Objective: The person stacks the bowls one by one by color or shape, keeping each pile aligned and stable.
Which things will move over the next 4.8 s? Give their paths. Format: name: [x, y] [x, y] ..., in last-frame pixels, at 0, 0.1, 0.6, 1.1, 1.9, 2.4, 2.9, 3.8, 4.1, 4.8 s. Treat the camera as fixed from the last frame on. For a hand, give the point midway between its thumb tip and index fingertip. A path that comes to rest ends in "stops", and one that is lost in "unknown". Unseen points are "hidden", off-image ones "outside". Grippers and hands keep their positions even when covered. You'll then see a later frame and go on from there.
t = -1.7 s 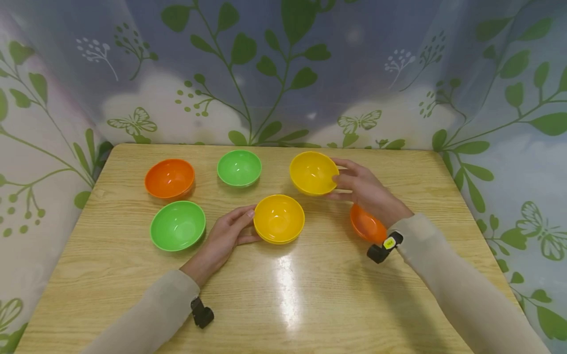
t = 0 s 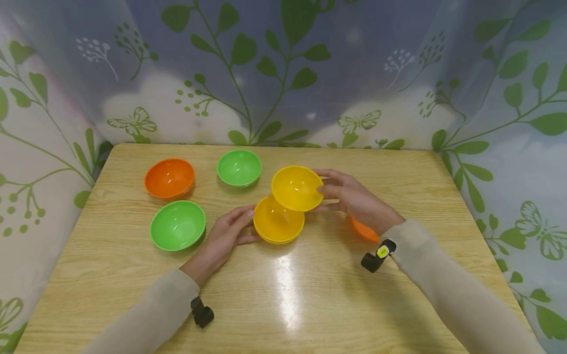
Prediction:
yellow plastic bowl: [298, 188] [297, 189] [292, 194] [291, 195] [287, 205] [284, 210] [282, 213] stops
right hand: [312, 180] [311, 181] [307, 184] [306, 185] [302, 191] [298, 194] [296, 197] stops

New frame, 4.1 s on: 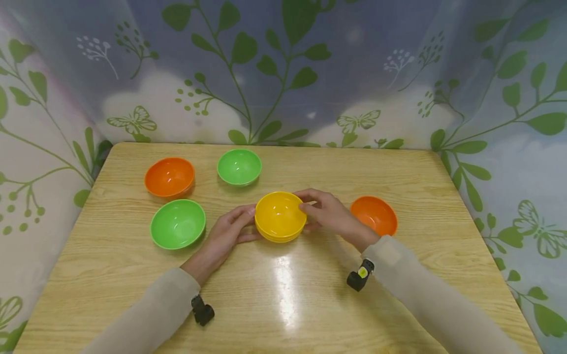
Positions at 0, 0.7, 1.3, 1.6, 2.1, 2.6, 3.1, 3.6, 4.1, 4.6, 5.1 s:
right hand: [295, 200] [294, 199] [294, 199] [296, 198] [308, 191] [320, 185] [335, 178] [347, 174] [356, 172] [365, 171] [368, 174]

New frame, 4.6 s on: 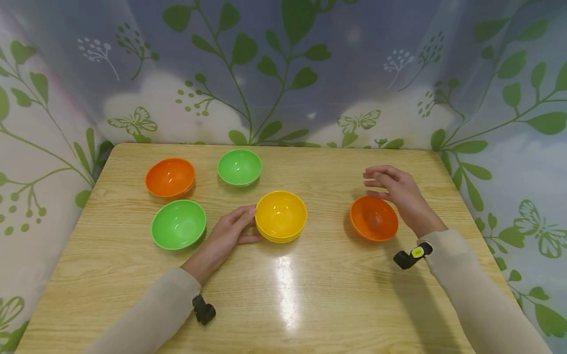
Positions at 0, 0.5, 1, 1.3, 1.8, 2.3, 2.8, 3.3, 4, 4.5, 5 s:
orange plastic bowl: [374, 218] [374, 218] [374, 218] [374, 218] [374, 218] [374, 218] [374, 218] [369, 210] [359, 202] [350, 197] [343, 193]
right hand: [365, 171] [368, 174] [371, 176] [370, 181] [367, 188] [366, 196] [368, 198] [369, 194] [363, 188] [356, 185] [351, 181]

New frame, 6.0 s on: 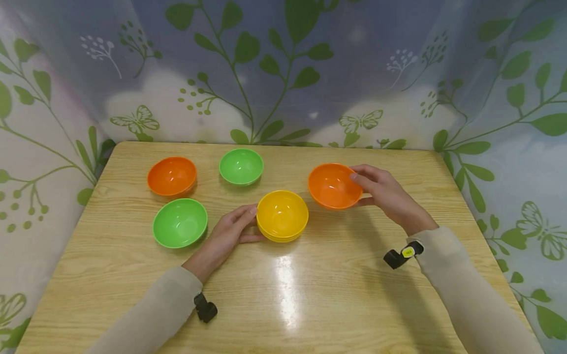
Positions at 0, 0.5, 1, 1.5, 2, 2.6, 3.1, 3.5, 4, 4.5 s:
orange plastic bowl: [336, 187] [330, 187] [322, 190] [316, 192] [310, 194] [302, 196] [297, 199] [294, 202] [290, 205] [284, 210]
right hand: [343, 174] [338, 174] [331, 177] [325, 179] [319, 180] [312, 183] [307, 185] [305, 187] [301, 190] [300, 194]

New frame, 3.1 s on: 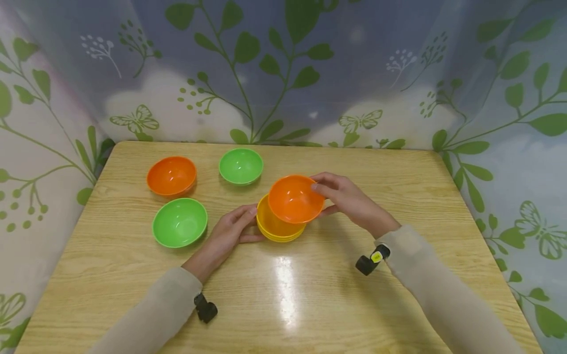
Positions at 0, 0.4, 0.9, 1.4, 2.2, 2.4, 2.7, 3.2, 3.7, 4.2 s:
orange plastic bowl: [297, 199] [294, 202] [290, 205] [284, 210] stops
left hand: [261, 206] [261, 206] [261, 206] [261, 206] [260, 206] [260, 206] [259, 204] [266, 198] stops
right hand: [307, 185] [305, 187] [301, 190] [300, 194] stops

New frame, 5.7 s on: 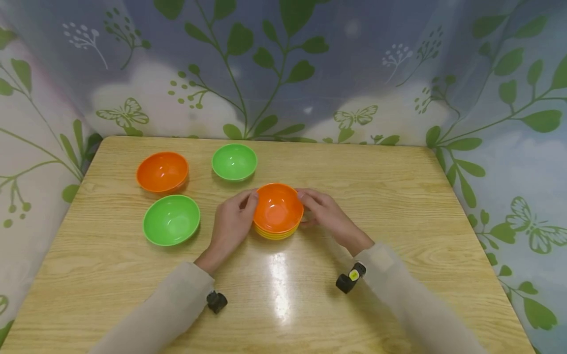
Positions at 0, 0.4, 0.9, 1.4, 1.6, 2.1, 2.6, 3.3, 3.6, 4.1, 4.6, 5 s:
left hand: [260, 191] [261, 190] [264, 188] [263, 188] [262, 188] [252, 185] [244, 178] [226, 170] [217, 168] [207, 165] [198, 164] [191, 164]

